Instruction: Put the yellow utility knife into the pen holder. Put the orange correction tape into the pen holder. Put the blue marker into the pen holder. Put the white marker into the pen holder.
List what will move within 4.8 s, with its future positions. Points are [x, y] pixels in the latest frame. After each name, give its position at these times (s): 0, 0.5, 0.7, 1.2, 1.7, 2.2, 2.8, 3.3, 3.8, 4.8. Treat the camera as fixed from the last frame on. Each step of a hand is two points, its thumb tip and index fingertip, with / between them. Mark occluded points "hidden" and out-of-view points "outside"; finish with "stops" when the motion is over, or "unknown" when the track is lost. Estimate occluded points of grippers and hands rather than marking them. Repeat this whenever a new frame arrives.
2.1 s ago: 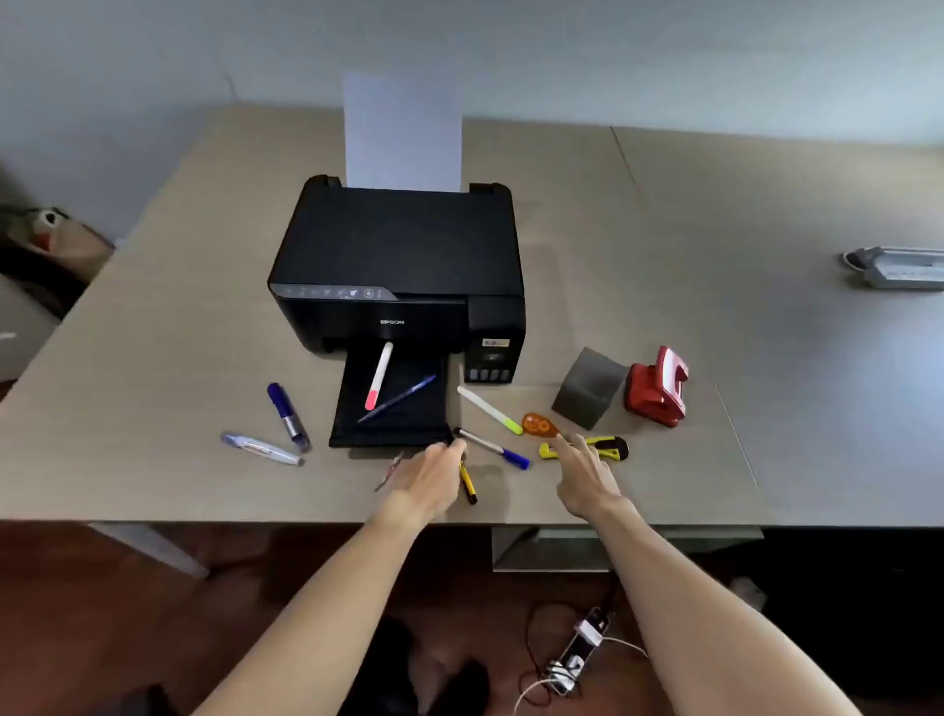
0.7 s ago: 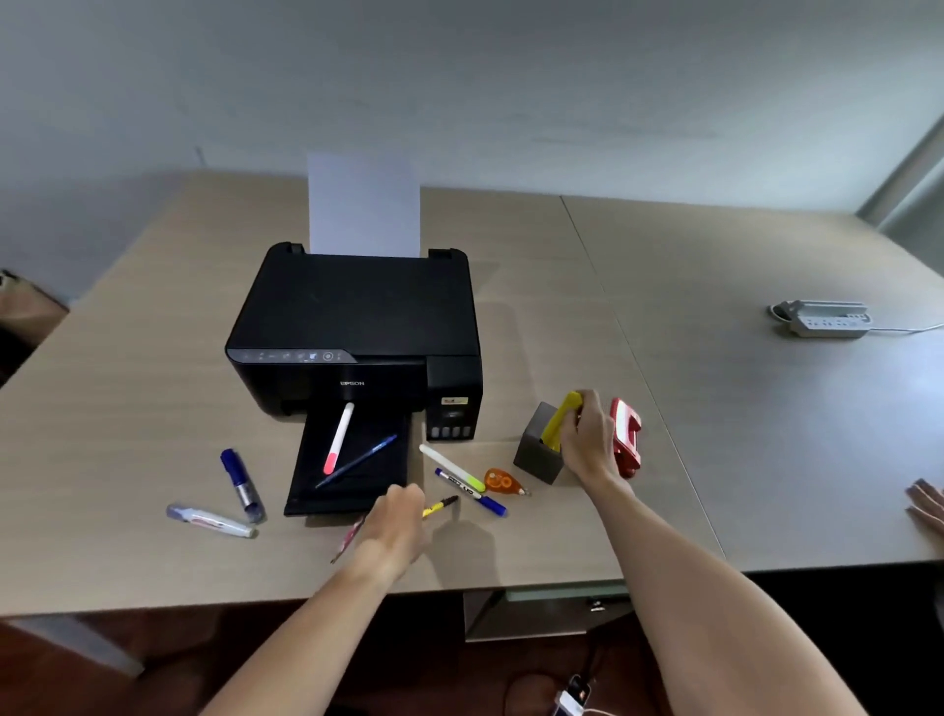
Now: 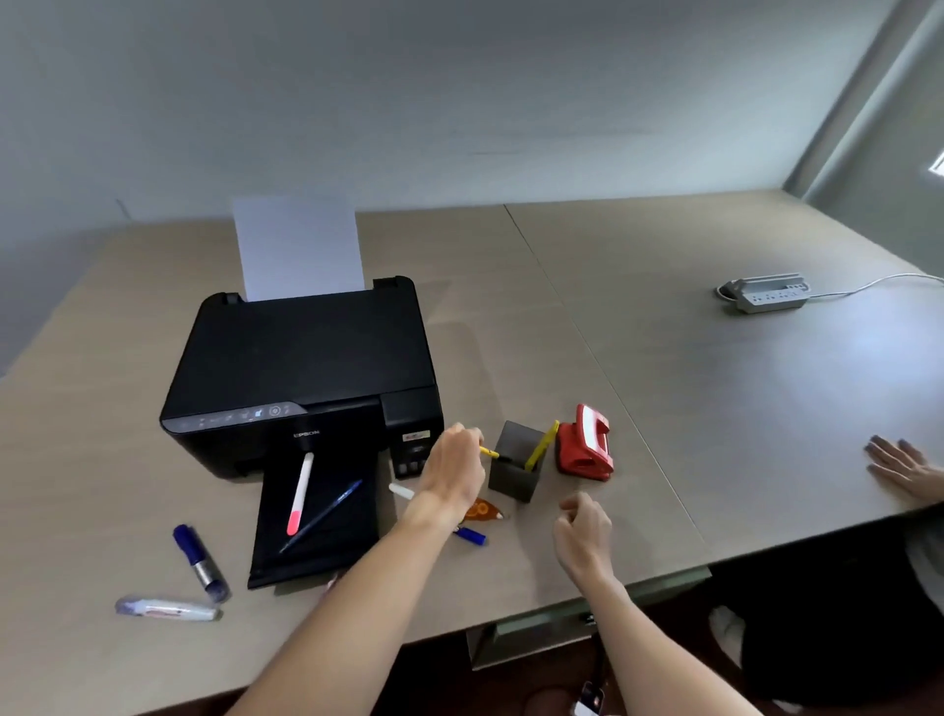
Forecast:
yellow and black pen: [488, 452] [510, 429] stops
orange correction tape: [482, 511] [482, 511] [480, 507] [524, 482] [532, 456] [528, 461] hidden hidden hidden hidden
slim white marker with blue cap: [462, 531] [462, 531] [453, 526] [450, 516] [457, 460] [499, 442] [496, 456] stops
white highlighter with yellow-green cap: [406, 492] [406, 492] [406, 492] [406, 492] [406, 492] [406, 492] [406, 492] [412, 500] [476, 492] [530, 464]
blue ballpoint pen: [322, 515] [322, 515] [322, 515] [322, 515] [322, 515] [322, 515] [322, 515] [322, 515] [340, 499] [489, 407]
left hand: [475, 446]/[481, 437] [432, 509]/[439, 512] [432, 531]/[446, 514] [414, 532]/[429, 510] [432, 460]/[451, 452] [474, 434]/[498, 420] [463, 451]/[484, 437] [364, 503]/[362, 496] [345, 511]/[329, 495] [484, 398]/[481, 378]
right hand: [567, 518]/[559, 506] [506, 518]/[506, 500] [484, 516]/[489, 499] [528, 500]/[534, 482] [537, 458]/[542, 451] [569, 485]/[569, 481] [526, 517]/[522, 516] [449, 520]/[453, 518] [524, 500]/[514, 493] [589, 502]/[577, 491]

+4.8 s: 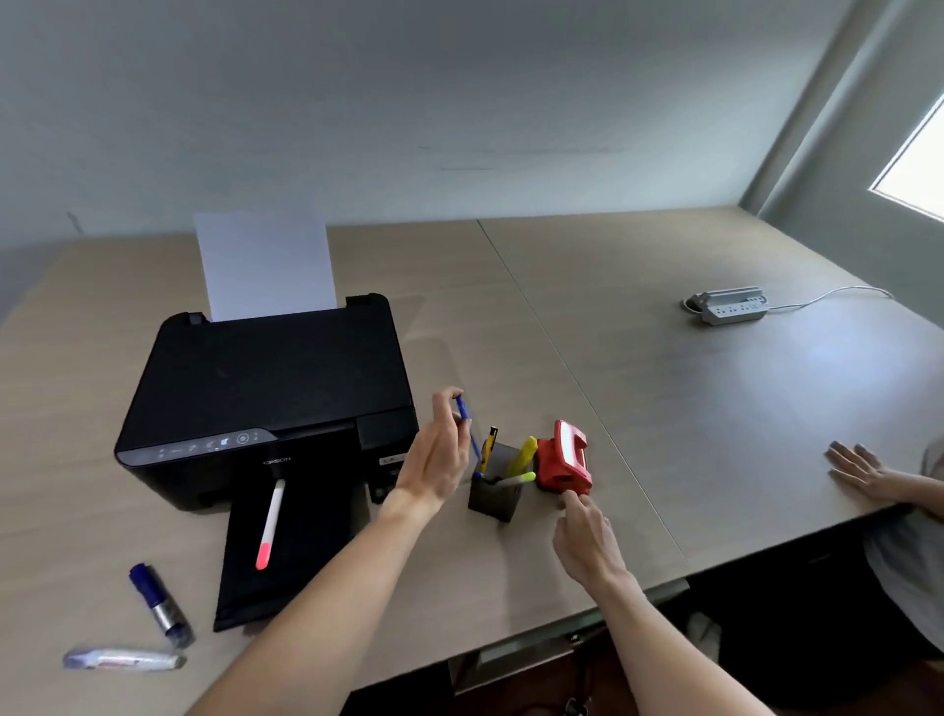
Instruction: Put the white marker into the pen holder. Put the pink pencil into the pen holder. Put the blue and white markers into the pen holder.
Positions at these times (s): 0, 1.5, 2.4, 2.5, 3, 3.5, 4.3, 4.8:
blue ballpoint pen: [469, 428] [489, 455] stops
white highlighter with pink cap: [270, 524] [252, 518] [540, 457] [533, 463] [516, 476] stops
pink pencil: [297, 637] [297, 637] [381, 603] [388, 594] [460, 447] hidden hidden hidden
thick blue marker: [161, 604] [161, 604] [161, 604] [161, 604] [161, 604] [161, 604] [161, 604] [136, 566]
thick white marker with clear cap: [122, 658] [122, 658] [122, 658] [122, 658] [122, 658] [122, 658] [122, 658] [76, 655]
left hand: [464, 420]/[460, 399] [234, 654]/[210, 679] [352, 634]/[356, 621] [365, 628]/[369, 620] [464, 437]/[468, 450] [453, 475]/[460, 470] [49, 707]/[66, 648] [9, 705]/[20, 678]
right hand: [570, 521]/[559, 510] [254, 541]/[277, 540] [567, 459]/[561, 446] [556, 462]/[548, 452] [549, 481]/[534, 473] [563, 535]/[555, 541] [158, 593]/[168, 590] [138, 582]/[147, 581]

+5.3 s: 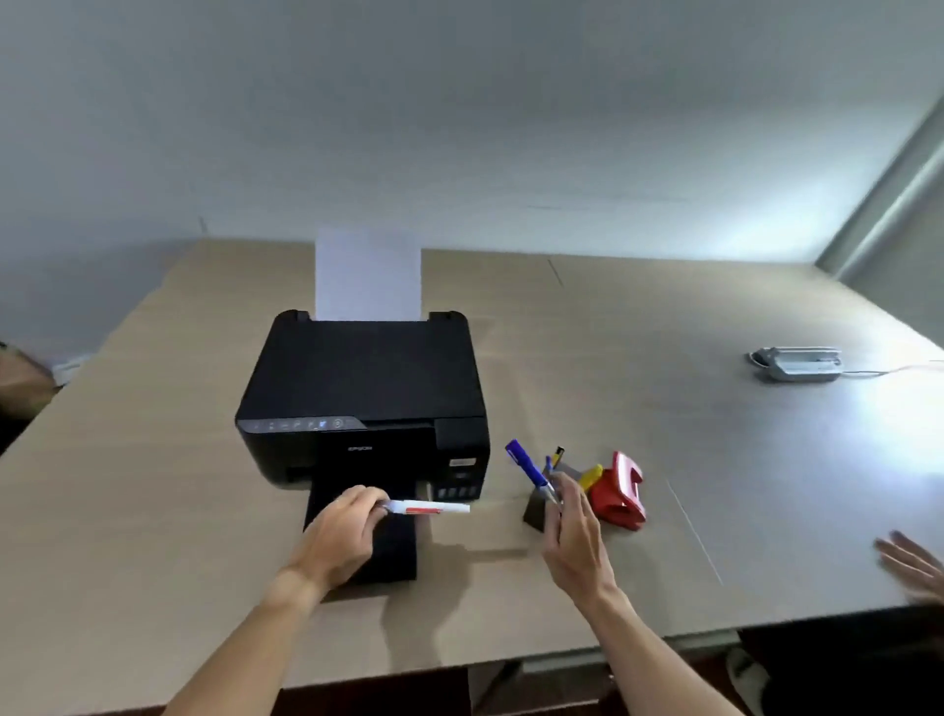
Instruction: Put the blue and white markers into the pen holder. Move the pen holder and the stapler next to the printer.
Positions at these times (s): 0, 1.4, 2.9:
yellow utility knife: [588, 478] [588, 478] [518, 361]
yellow and black pen: [556, 459] [556, 459] [494, 357]
white highlighter with yellow-green cap: [574, 505] [574, 505] [521, 383]
white highlighter with pink cap: [578, 497] [578, 497] [518, 378]
thick blue marker: [533, 471] [585, 485] [521, 366]
thick white marker with clear cap: [425, 508] [557, 473] hidden
dark gray pen holder: [546, 502] [563, 506] [504, 391]
red hole punch (stapler): [617, 492] [617, 492] [599, 464]
left hand: [382, 505]/[387, 507] [559, 485]/[555, 478] [503, 382]/[501, 378]
right hand: [552, 505]/[546, 476] [649, 488]/[646, 484] [605, 455]/[618, 461]

